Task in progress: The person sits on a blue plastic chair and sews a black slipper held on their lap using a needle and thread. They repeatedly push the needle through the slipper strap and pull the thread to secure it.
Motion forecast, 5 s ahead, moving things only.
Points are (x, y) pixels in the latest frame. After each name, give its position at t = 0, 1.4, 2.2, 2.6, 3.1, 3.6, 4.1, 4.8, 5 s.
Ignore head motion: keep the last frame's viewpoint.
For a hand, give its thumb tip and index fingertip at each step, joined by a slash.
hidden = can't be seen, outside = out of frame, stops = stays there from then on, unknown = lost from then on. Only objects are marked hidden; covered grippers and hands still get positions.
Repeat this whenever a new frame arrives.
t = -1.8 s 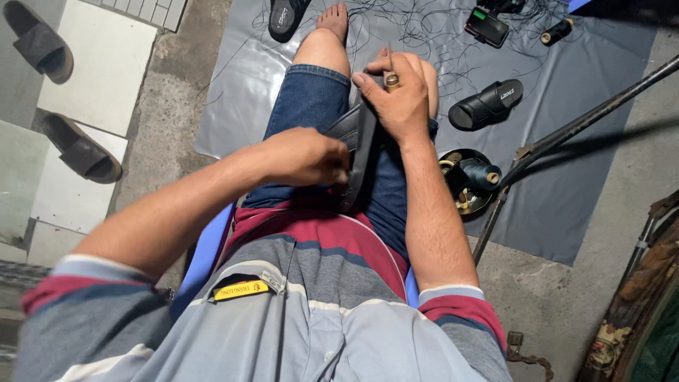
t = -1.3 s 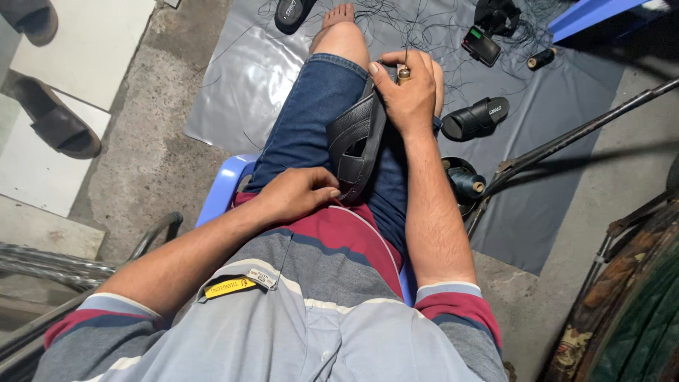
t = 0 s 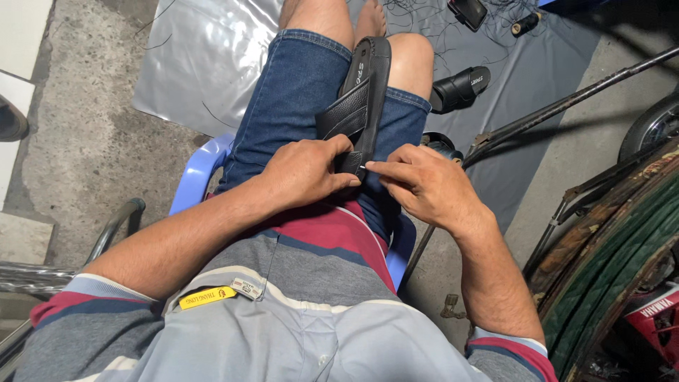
left hand: (351, 180)/(348, 152) (364, 177)/(367, 140) (369, 174)/(370, 141) (367, 176)/(369, 142) (326, 189)/(328, 178) (329, 201)/(332, 194) (330, 167)/(312, 153) (338, 178)/(328, 160) (329, 187)/(357, 145)
right hand: (383, 180)/(373, 168) (394, 177)/(380, 164) (385, 167)/(378, 162) (371, 171)/(379, 158) (379, 171)/(379, 158) (375, 166)/(378, 156) (374, 138)/(365, 130) (368, 167)/(373, 157) (376, 168)/(369, 160)

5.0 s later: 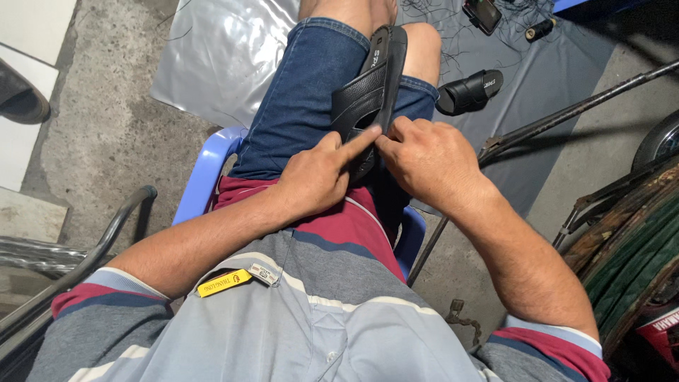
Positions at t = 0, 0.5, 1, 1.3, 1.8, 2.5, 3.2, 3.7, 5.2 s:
black slipper with crossed straps: (369, 101) (372, 104) (378, 91) (377, 88) (376, 91) (373, 95) (363, 101) (374, 97) (384, 90)
sewing awl with brass collar: hidden hidden (416, 146) (416, 152) (416, 148) (415, 143) (404, 152) (445, 150) (403, 145)
left hand: (342, 166)/(373, 125) (350, 167)/(375, 137) (376, 139)/(381, 136) (372, 156)/(375, 152) (364, 160)/(368, 154) (372, 228)/(373, 240) (334, 161)/(336, 159) (266, 95)/(254, 87) (372, 134)/(370, 130)
right hand: (391, 148)/(384, 141) (450, 162)/(422, 132) (389, 145)/(383, 132) (394, 143)/(395, 145) unknown

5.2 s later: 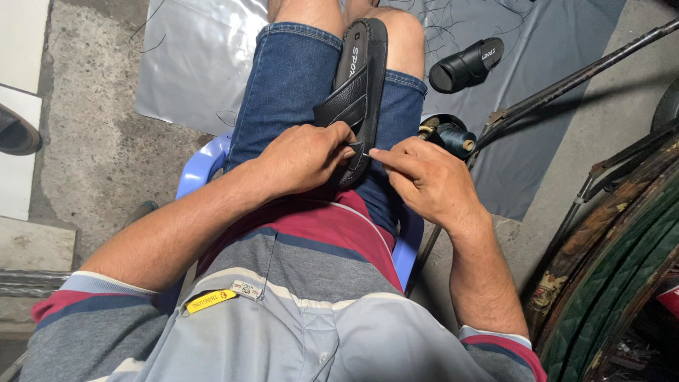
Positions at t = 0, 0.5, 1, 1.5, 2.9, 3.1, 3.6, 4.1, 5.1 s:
black slipper with crossed straps: (355, 101) (354, 101) (356, 100) (357, 99) (350, 109) (348, 114) (342, 114) (347, 109) (351, 113)
sewing awl with brass collar: (382, 159) (380, 156) (382, 158) hidden hidden hidden hidden hidden (456, 147)
left hand: (349, 149)/(347, 143) (349, 148)/(347, 142) (351, 150)/(347, 144) (345, 153)/(346, 148) (308, 207)/(314, 199) (324, 189)/(329, 180) (331, 170)/(312, 151) (334, 173)/(313, 131) (334, 176)/(352, 140)
right hand: (387, 166)/(373, 155) (389, 164)/(371, 153) (388, 169)/(371, 154) (366, 163)/(373, 158) (367, 158)/(371, 152) (367, 156)/(368, 149) (368, 134)/(365, 130) (357, 156)/(359, 148) (450, 160)/(419, 135)

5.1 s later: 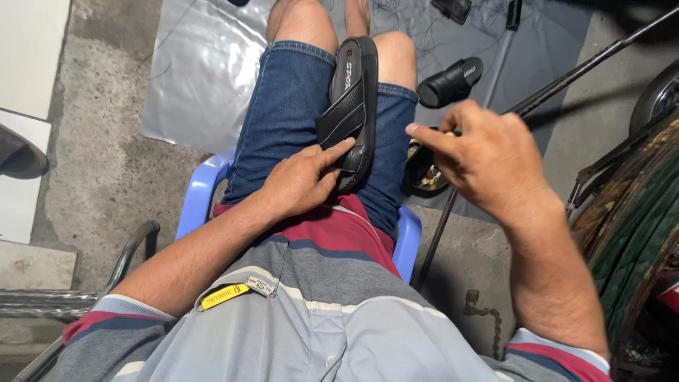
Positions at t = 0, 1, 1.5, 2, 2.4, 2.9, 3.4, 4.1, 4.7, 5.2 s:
black slipper with crossed straps: (349, 115) (347, 102) (346, 106) (345, 107) (346, 112) (344, 106) (340, 113) (344, 115) (371, 67) (383, 20)
sewing awl with brass collar: (446, 135) (402, 148) (382, 171) (386, 170) (389, 170) (379, 153) (385, 169) (362, 189) (426, 134) (445, 145)
left hand: (336, 172)/(351, 139) (359, 156)/(365, 148) (345, 182)/(352, 176) (335, 185)/(342, 187) (332, 176)/(334, 159) (304, 181)/(320, 202) (326, 179)/(325, 182) (274, 158)/(284, 167) (297, 146)/(282, 116) (368, 111)/(352, 119)
right hand: (442, 148)/(412, 125) (373, 147)/(371, 141) (364, 165)/(368, 164) (648, 111)/outside (371, 166)/(368, 158) (359, 146)/(358, 142) (370, 167)/(366, 160) (340, 189)/(352, 174) (392, 128)/(401, 145) (419, 117)/(403, 150)

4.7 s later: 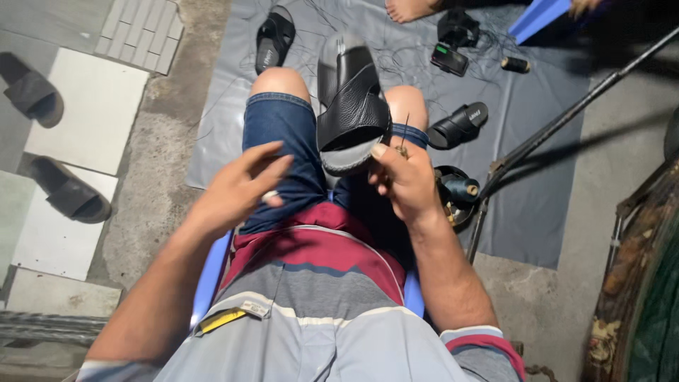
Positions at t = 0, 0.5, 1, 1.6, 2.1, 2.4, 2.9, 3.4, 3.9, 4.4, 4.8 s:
black slipper with crossed straps: (351, 104) (342, 63) (376, 47) (403, 34) (376, 145) (325, 188) (298, 199) (347, 18) (373, 17) (313, 31) (246, 46)
sewing awl with brass collar: (401, 152) (400, 149) (415, 156) (423, 164) (556, 188) (462, 213) (405, 216) (427, 172) (425, 169) (380, 182) (336, 185)
left hand: (287, 163)/(281, 146) (324, 121)/(322, 134) (348, 133)/(341, 134) (364, 141)/(365, 129) (266, 141)/(289, 130) (240, 160)/(260, 149) (255, 169)/(258, 156) (129, 53)/(139, 42) (244, 105)/(259, 104) (273, 91)/(245, 20) (207, 107)/(188, 52)
right hand: (371, 149)/(380, 163) (375, 128)/(368, 157) (418, 126)/(393, 133) (436, 136)/(409, 122) (574, 170)/(543, 121) (438, 217)/(415, 181) (373, 216)/(362, 213) (379, 154)/(395, 130) (382, 146)/(413, 99) (332, 169)/(356, 129) (280, 178)/(305, 129)

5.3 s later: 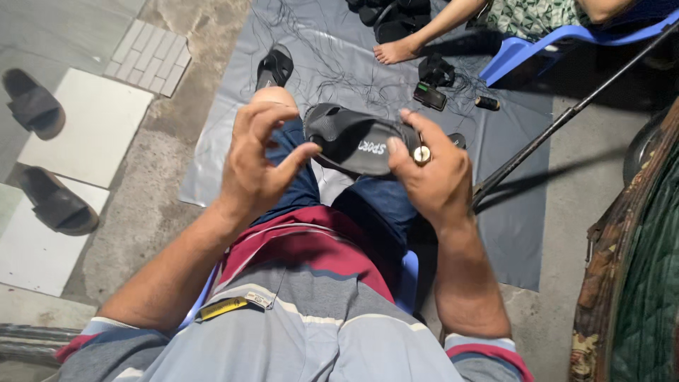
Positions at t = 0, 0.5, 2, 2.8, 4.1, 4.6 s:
black slipper with crossed straps: (359, 140) (367, 133) (317, 140) (327, 132) (335, 144) (336, 154)
sewing awl with brass collar: (421, 154) (422, 124) (351, 190) (349, 194) (350, 116) (340, 121)
left hand: (311, 143)/(289, 113) (342, 166)/(347, 138) (322, 184)/(320, 192) (328, 173)/(322, 182) (330, 180)/(337, 174) (319, 182)/(311, 183)
right hand: (393, 140)/(404, 113) (392, 114)/(398, 103) (329, 189)/(340, 172) (331, 195)/(342, 178) (330, 115)/(337, 90) (325, 122)/(335, 96)

